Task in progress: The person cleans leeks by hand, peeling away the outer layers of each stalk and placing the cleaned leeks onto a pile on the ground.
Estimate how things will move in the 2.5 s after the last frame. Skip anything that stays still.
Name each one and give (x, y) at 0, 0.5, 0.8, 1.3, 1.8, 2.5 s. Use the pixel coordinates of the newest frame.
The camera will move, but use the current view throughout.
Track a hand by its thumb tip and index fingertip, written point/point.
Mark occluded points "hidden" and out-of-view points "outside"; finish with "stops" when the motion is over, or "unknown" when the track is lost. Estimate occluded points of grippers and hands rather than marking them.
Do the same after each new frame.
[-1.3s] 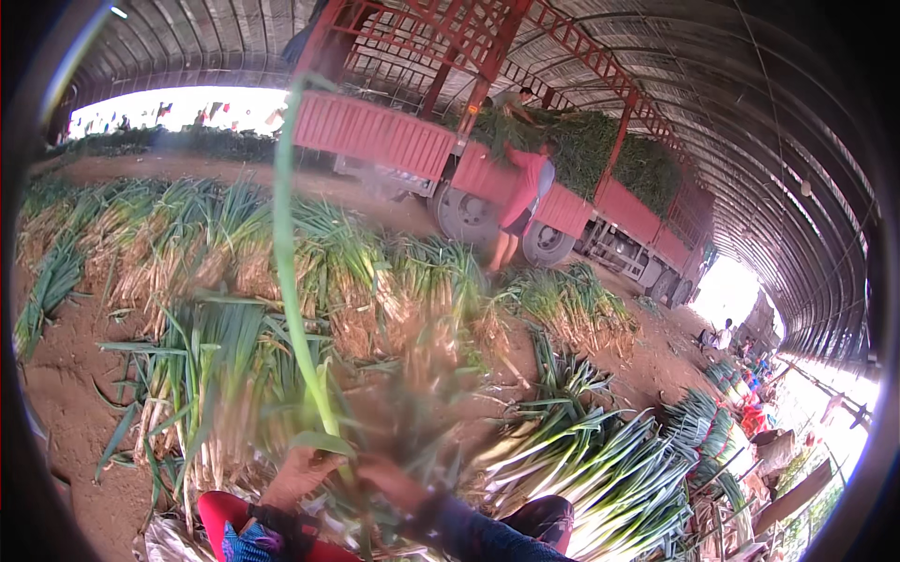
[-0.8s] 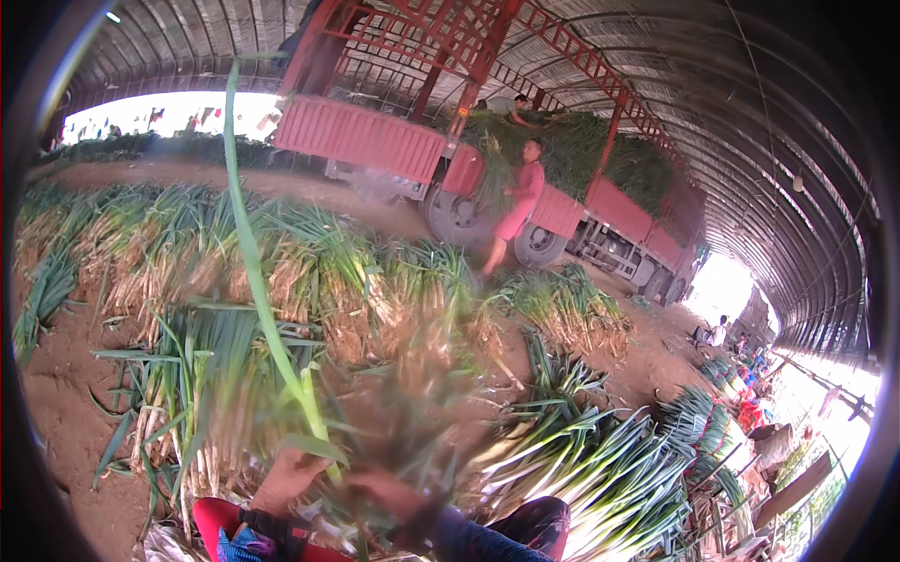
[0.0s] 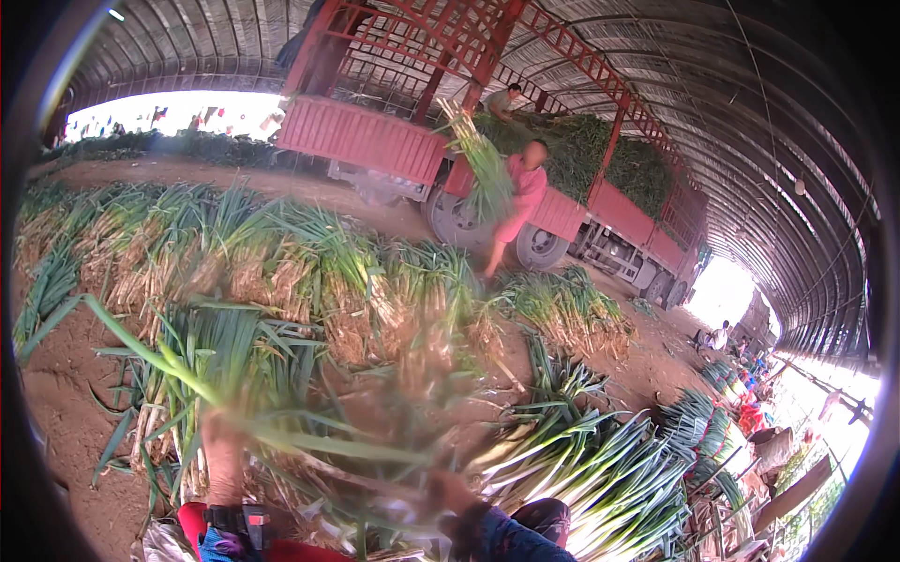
long green leek: (197, 385) (194, 381) (236, 365) (252, 375) (265, 381) (249, 396)
left hand: (231, 416)/(230, 405) (239, 420)/(232, 405) (294, 432)/(285, 417) (284, 425)/(290, 422) (290, 427)/(296, 424) (265, 410)/(265, 405)
right hand: (424, 480)/(423, 480) (404, 486)/(402, 475) (326, 477)/(323, 461) (341, 479)/(333, 468) (343, 487)/(335, 482) (348, 471)/(346, 466)

